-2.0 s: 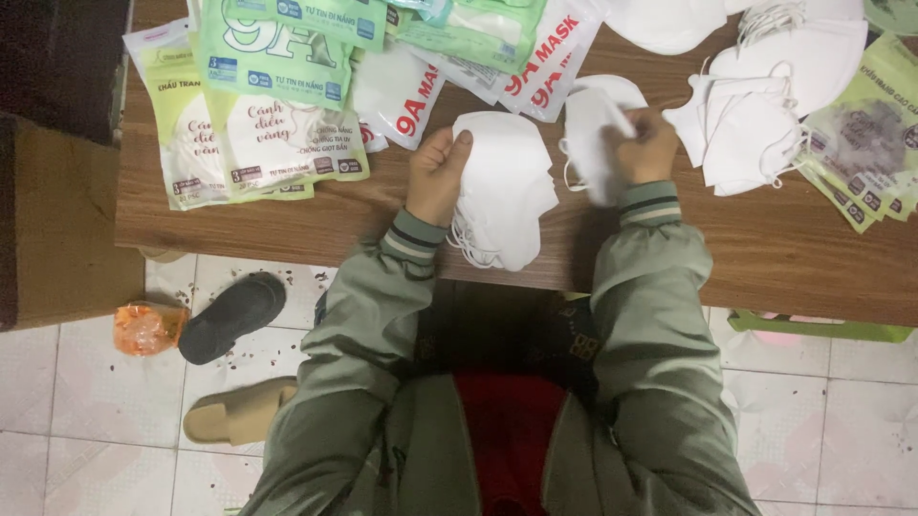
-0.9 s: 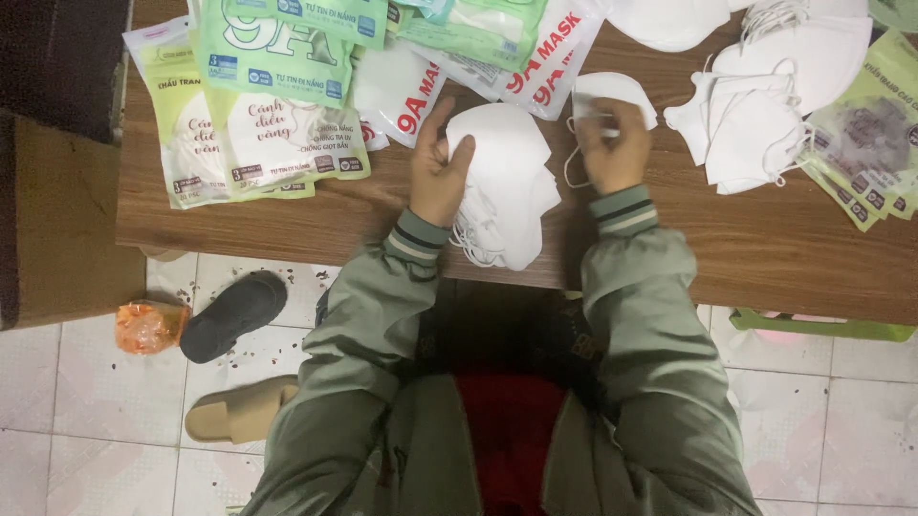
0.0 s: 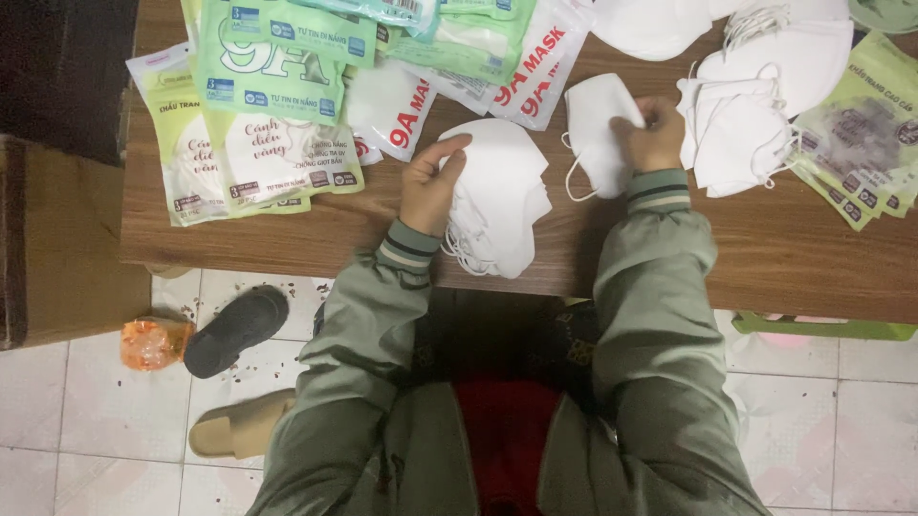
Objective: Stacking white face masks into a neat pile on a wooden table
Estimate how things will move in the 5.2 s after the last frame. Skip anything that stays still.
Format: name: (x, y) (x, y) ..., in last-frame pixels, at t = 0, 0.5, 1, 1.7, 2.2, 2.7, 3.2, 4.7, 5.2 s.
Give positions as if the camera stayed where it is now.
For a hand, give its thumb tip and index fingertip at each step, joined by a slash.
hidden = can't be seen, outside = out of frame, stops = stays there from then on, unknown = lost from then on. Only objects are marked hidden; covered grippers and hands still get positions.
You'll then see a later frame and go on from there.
stack of white face masks: (496, 195) (484, 202) (494, 198) (499, 190) (444, 155) (441, 160) (467, 172) (501, 184) (496, 188)
pile of white face masks: hidden hidden hidden hidden (508, 212) (525, 202) (623, 141) (620, 153) (620, 153)
white face mask: (601, 132) (555, 151) (496, 180) (513, 169) hidden hidden hidden hidden hidden
white face mask: hidden hidden hidden hidden hidden hidden hidden (642, 133) (519, 182)
left hand: (462, 153)/(467, 139) (464, 145)/(470, 137) (453, 137)/(472, 144) (438, 129)/(463, 145) (397, 128)/(405, 127) (407, 124)/(415, 115) (430, 131)/(437, 121) (468, 149)/(469, 144) (462, 145)/(471, 151)
right hand: (616, 118)/(630, 110) (587, 127)/(596, 116) (541, 143)/(539, 151) (559, 129)/(555, 132) (534, 145)/(546, 133) (495, 238)/(489, 186) (587, 174)/(593, 119) (682, 104)/(692, 84) (547, 139)/(550, 138)

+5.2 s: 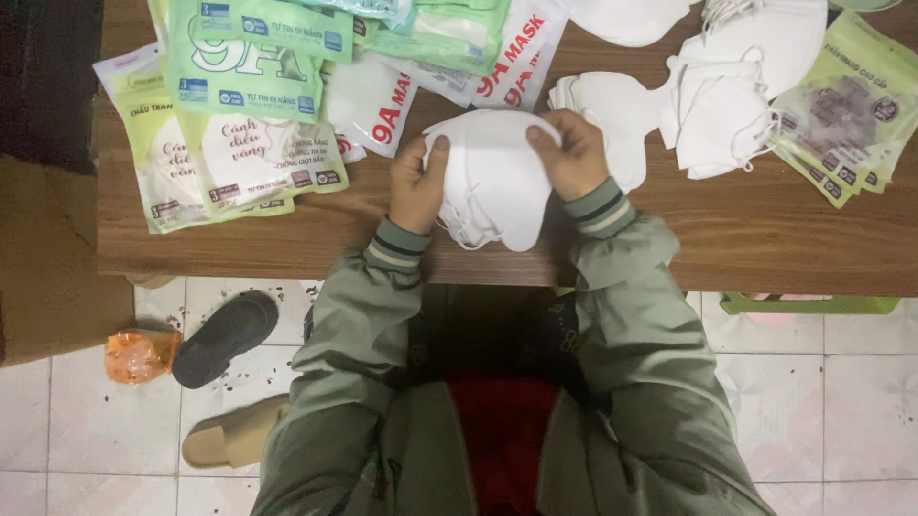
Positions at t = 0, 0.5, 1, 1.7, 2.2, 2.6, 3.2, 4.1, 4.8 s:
white face mask: hidden hidden (609, 111) (609, 111) (618, 99) (487, 154) (477, 163) hidden hidden
white face mask: hidden hidden hidden hidden hidden hidden hidden (615, 103) (485, 159)
left hand: (440, 137)/(450, 142) (461, 147)/(461, 144) (454, 151)/(457, 138) (455, 149)/(458, 136) (449, 156)/(440, 118) (443, 141)/(448, 136) (435, 137)/(442, 138) (443, 141)/(449, 138) (437, 131)/(449, 140)
right hand: (525, 127)/(529, 126) (526, 121)/(528, 114) (614, 101)/(641, 81) (595, 116)/(676, 74) (651, 82)/(658, 104) (511, 130)/(522, 130) (586, 101)/(593, 98) (635, 94)/(657, 121) (513, 144)/(519, 145)

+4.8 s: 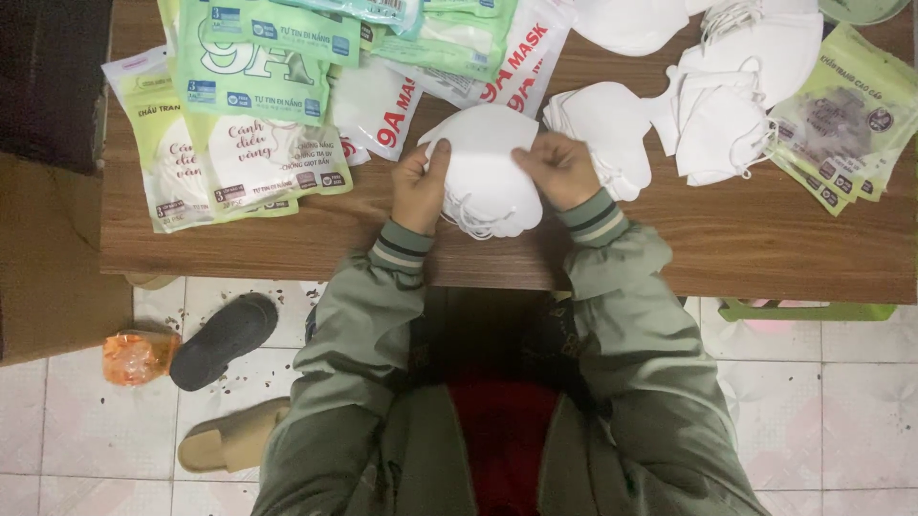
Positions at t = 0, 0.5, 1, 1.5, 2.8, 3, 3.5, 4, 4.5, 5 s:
stack of white face masks: (480, 175) (486, 171) (487, 171) (477, 173) (486, 209) (488, 195) (487, 171) (486, 184) (492, 184) (500, 140)
white face mask: hidden (608, 126) (608, 127) (564, 130) hidden hidden hidden hidden hidden hidden
left hand: (444, 137)/(455, 145) (449, 137)/(462, 147) (446, 144)/(457, 142) (443, 135)/(454, 144) (456, 159)/(431, 132) (425, 140)/(445, 136) (443, 137)/(453, 143) (455, 141)/(483, 151) (471, 188)/(465, 156) (449, 119)/(414, 100)
right hand: (518, 151)/(524, 152) (603, 140)/(656, 114) (634, 136)/(663, 88) (596, 120)/(599, 140) (490, 203)/(490, 179) (497, 197)/(499, 182) (498, 205)/(502, 191) (498, 178)/(487, 155) (534, 162)/(536, 120) (515, 149)/(534, 123)

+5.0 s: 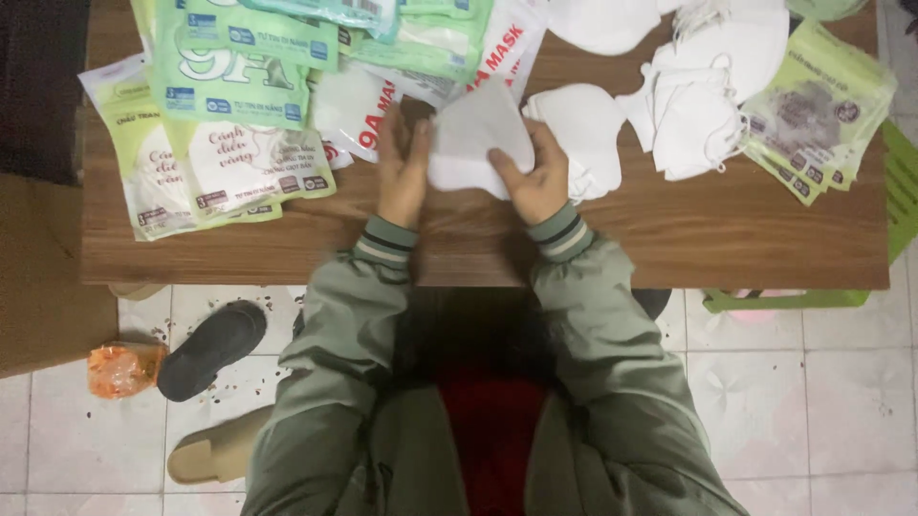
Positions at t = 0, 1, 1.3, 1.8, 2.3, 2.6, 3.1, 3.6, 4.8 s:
stack of white face masks: (478, 140) (455, 187) (452, 186) (456, 190) stops
left hand: (426, 120)/(392, 102) (426, 134)/(468, 142) (426, 132)/(469, 140) (431, 129)/(464, 133) (441, 124)/(459, 128) (435, 136)/(461, 138) (438, 134)/(484, 133) (439, 138)/(479, 140) (448, 130)/(478, 128)
right hand: (493, 149)/(510, 123) (489, 181)/(473, 162) (484, 178)/(471, 149) (478, 188)/(472, 168) (476, 183)/(479, 143) (493, 178)/(476, 179) (481, 177)/(482, 135) (483, 185)/(472, 171) (483, 182)/(485, 142)

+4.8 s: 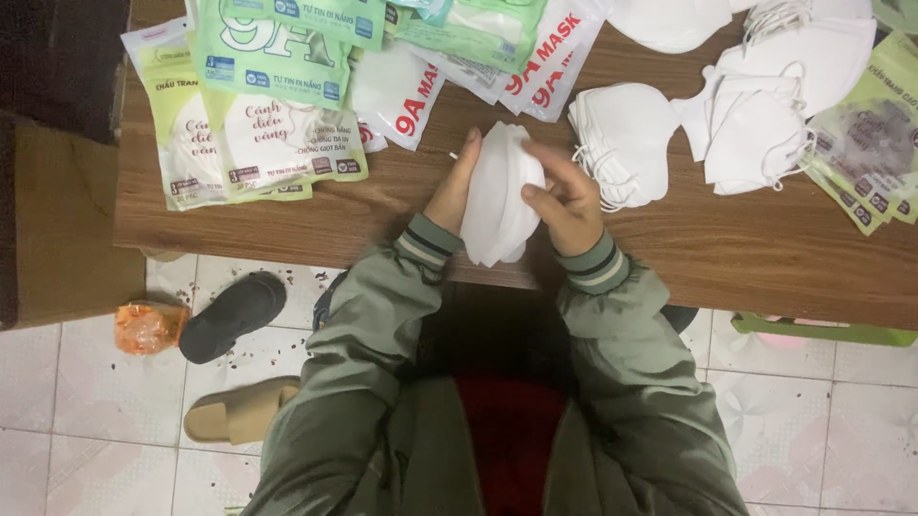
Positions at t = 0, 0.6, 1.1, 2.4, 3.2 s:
right hand: (523, 187)/(530, 145) (528, 189)/(519, 172) (530, 187)/(518, 173) (524, 187)/(517, 158) (520, 188)/(519, 160)

